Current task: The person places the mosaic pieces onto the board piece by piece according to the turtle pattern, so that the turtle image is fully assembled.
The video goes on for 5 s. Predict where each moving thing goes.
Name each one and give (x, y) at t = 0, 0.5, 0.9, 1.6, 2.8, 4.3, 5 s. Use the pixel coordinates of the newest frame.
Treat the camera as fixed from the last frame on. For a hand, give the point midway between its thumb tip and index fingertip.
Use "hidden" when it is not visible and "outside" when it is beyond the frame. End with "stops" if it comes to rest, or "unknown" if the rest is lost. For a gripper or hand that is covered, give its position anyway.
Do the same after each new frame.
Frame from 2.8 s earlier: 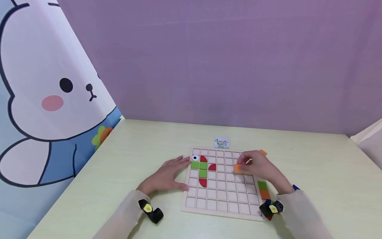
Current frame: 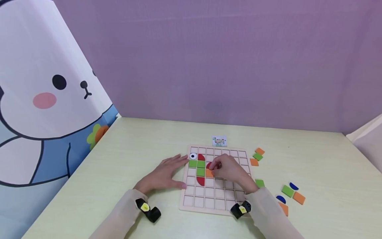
orange square tile: (254, 162) (254, 162) (254, 161) (254, 161) (256, 170) (247, 167) (236, 169)
right hand: (211, 172) (214, 170) (228, 168) (249, 163) (255, 173) (247, 168) (234, 168)

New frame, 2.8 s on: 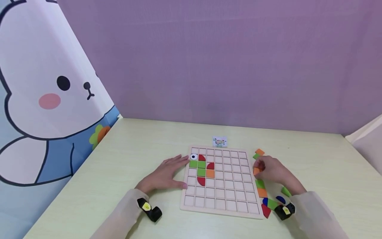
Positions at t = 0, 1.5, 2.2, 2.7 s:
orange square tile: (256, 171) (247, 168) (236, 169) (224, 170)
right hand: (254, 174) (247, 168) (234, 168) (224, 170)

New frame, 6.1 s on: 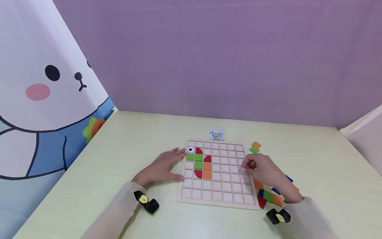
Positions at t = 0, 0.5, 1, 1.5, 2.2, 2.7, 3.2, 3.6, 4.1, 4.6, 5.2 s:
blue semicircle tile: (289, 179) (289, 179) (289, 179) (286, 178) (277, 172) (277, 172) (271, 172) (270, 173) (268, 173) (266, 171) (256, 168)
right hand: (242, 171) (267, 175) (284, 176) (286, 179) (275, 173) (276, 173) (270, 175) (267, 175) (265, 176) (264, 175) (253, 171)

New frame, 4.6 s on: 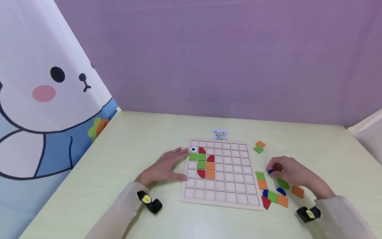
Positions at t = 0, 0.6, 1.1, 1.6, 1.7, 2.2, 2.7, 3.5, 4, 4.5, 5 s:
blue semicircle tile: (270, 171) (260, 168) (244, 169) (231, 171) (228, 173) (218, 177) (210, 181) stops
right hand: (268, 175) (257, 171) (241, 172) (228, 174) (226, 175) (216, 180) (208, 184) (206, 183) (207, 183) (209, 182) (221, 178)

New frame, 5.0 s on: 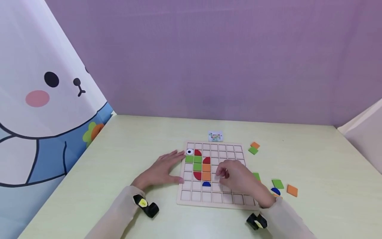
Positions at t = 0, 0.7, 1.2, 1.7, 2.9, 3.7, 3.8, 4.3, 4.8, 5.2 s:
green square tile: (257, 176) (257, 176) (257, 176) (255, 177) (247, 171) (232, 167) (229, 166) (222, 162) (217, 160) (216, 161)
right hand: (217, 179) (250, 178) (254, 178) (253, 182) (245, 172) (230, 166) (227, 165) (221, 160) (216, 158) (215, 158)

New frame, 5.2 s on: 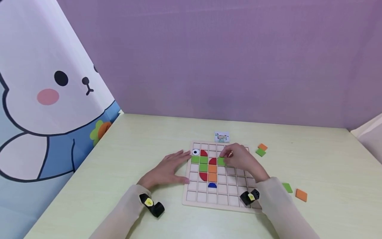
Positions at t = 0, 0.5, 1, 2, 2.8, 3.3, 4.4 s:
orange square tile: (263, 147) (263, 147) (263, 147) (263, 147) (262, 147) (262, 147) (263, 155)
right hand: (221, 160) (220, 160) (220, 160) (227, 161) (256, 154) (262, 148) (264, 157)

